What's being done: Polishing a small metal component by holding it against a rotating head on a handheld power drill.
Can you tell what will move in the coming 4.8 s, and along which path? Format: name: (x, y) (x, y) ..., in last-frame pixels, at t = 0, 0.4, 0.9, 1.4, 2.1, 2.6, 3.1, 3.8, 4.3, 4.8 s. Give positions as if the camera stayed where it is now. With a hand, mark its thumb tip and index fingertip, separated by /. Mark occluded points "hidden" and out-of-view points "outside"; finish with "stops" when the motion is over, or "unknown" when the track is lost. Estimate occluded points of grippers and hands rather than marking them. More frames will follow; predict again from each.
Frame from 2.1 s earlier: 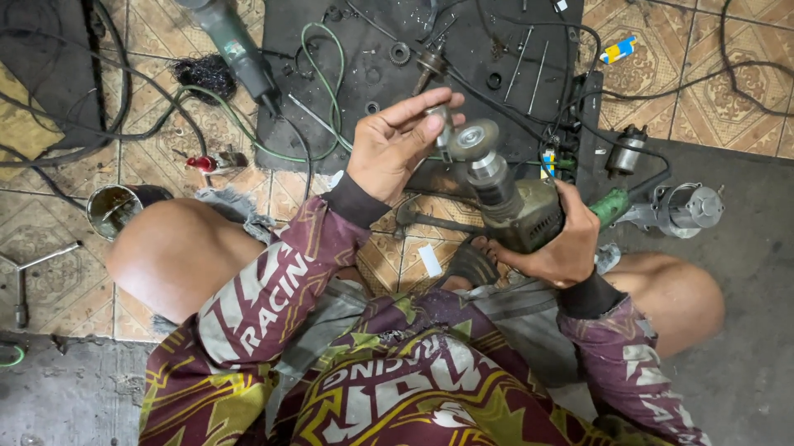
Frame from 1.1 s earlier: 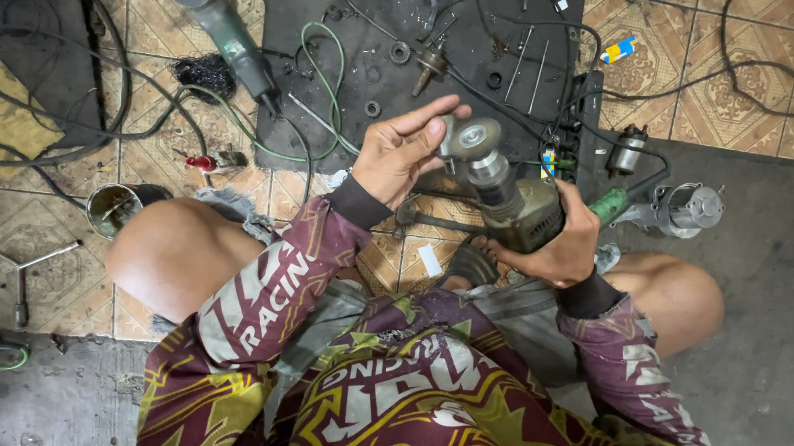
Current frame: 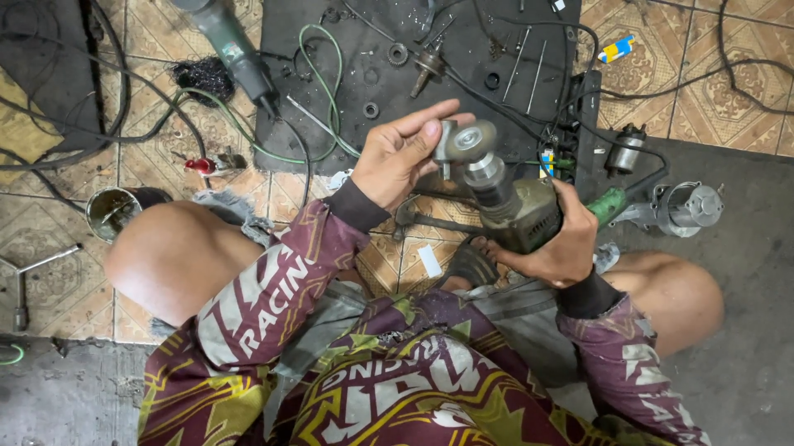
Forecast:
left hand: (437, 121)/(452, 100) (434, 117)/(454, 96) (437, 122)/(449, 102) (440, 124)/(450, 104) (444, 127)/(453, 108) (444, 132)/(453, 113) (444, 132)/(455, 112) (437, 124)/(448, 107) (435, 126)/(444, 110) (434, 128)/(443, 114)

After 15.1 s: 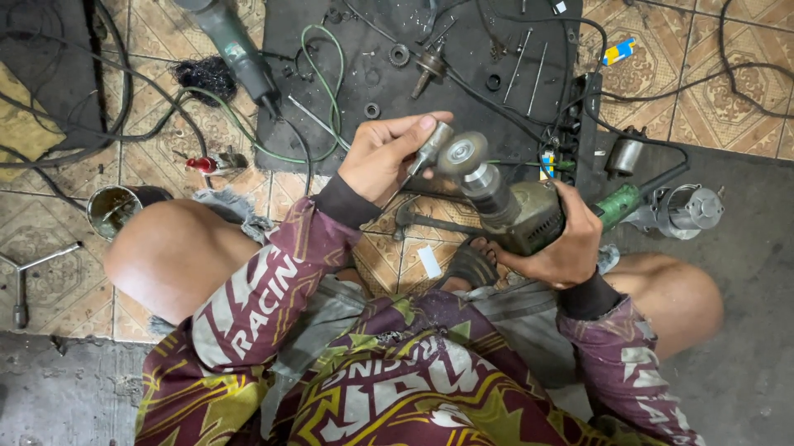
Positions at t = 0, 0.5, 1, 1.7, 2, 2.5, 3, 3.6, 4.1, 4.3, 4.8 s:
left hand: (435, 120)/(446, 114) (436, 123)/(448, 116) (432, 120)/(444, 118) (442, 135)/(452, 131) (431, 119)/(440, 114) (441, 128)/(449, 119) (433, 117)/(447, 112) (435, 124)/(447, 121) (436, 125)/(447, 126) (433, 125)/(442, 126) (442, 128)/(446, 124)

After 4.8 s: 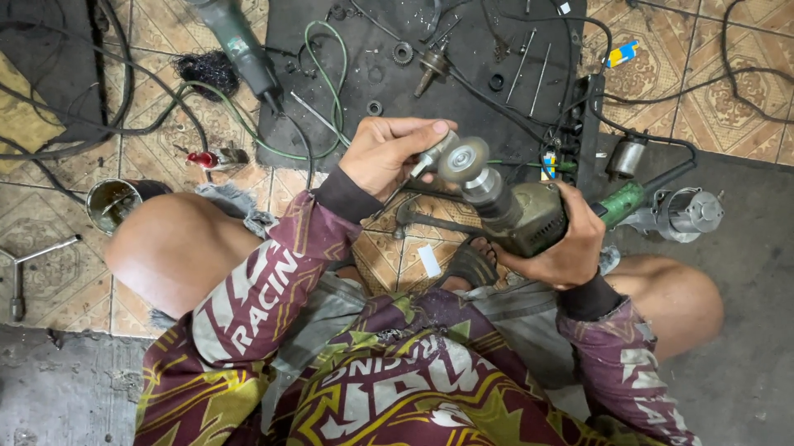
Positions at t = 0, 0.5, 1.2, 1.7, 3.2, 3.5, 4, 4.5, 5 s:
small metal cylinder with thin rod: (433, 151) (436, 144) (439, 143) (439, 142) (441, 129) (447, 136) stops
left hand: (446, 127)/(450, 123) (443, 120)/(446, 115) (444, 121)/(446, 112) (441, 123)/(441, 112) (438, 112)/(433, 98) (450, 120)/(448, 105) (442, 119)/(450, 105) (448, 122)/(457, 99) (447, 125)/(460, 103)

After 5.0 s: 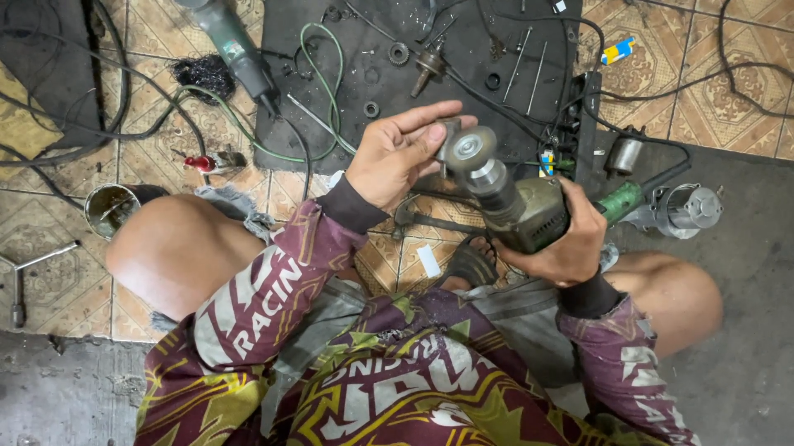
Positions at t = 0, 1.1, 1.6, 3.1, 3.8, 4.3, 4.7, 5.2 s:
small metal cylinder with thin rod: (447, 140) (437, 119) stops
left hand: (444, 124)/(457, 103) (424, 118)/(435, 81) (426, 120)/(432, 85) (426, 114)/(432, 87) (427, 115)/(432, 86) (427, 118)/(434, 90) (422, 115)/(431, 87) (423, 112)/(430, 84)

